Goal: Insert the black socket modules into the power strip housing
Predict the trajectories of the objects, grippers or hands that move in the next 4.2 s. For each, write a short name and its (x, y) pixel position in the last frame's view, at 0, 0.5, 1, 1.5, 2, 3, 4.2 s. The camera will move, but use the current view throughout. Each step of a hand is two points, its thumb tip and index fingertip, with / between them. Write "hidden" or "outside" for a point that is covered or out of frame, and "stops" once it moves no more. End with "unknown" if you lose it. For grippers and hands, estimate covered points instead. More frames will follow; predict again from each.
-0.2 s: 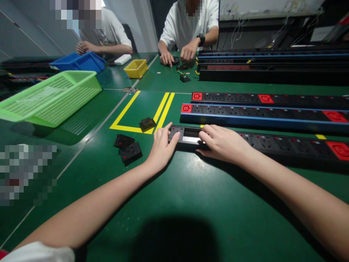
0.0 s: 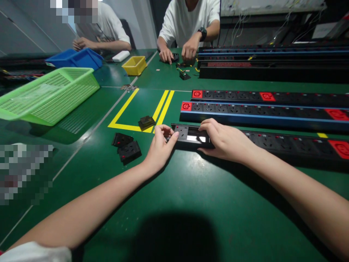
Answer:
black socket module: (181, 133) (199, 135) (204, 136) hidden hidden hidden hidden
black socket module: (146, 122) (146, 122) (146, 122) (146, 122) (150, 122) (158, 120) (165, 132)
left hand: (178, 133)/(172, 130) (185, 139)/(190, 138) (185, 141)/(192, 137) (173, 131)/(178, 129) (159, 128)/(154, 116) (159, 119)/(153, 110) (163, 121)/(168, 123)
right hand: (201, 147)/(201, 132) (203, 149)/(199, 124) (203, 148)/(198, 124) (202, 149)/(195, 136) (200, 147)/(200, 140) (201, 147)/(203, 140) (201, 147)/(205, 141)

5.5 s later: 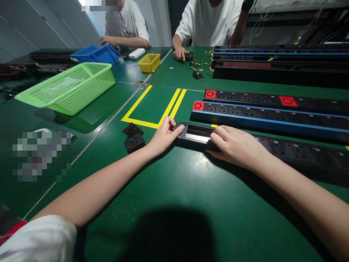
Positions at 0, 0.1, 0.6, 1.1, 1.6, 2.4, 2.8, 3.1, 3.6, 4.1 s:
black socket module: (182, 130) (185, 131) (205, 135) (209, 137) hidden hidden hidden hidden hidden hidden
black socket module: (133, 131) (133, 131) (133, 131) (133, 131) (146, 128) (165, 125) (164, 127) (164, 124) (171, 122) (170, 122)
left hand: (184, 126)/(174, 127) (185, 127)/(176, 129) (192, 146)/(197, 141) (192, 147)/(197, 134) (160, 129)/(144, 122) (166, 134)/(171, 115) (166, 137)/(170, 117) (170, 130)/(169, 119) (175, 119)/(171, 115) (171, 120)/(167, 115)
right hand: (211, 148)/(214, 142) (211, 148)/(215, 142) (211, 149)/(211, 128) (211, 148)/(203, 123) (211, 150)/(199, 128) (211, 151)/(197, 137) (209, 149)/(198, 138) (209, 149)/(199, 139) (209, 149)/(207, 141) (210, 149)/(208, 142)

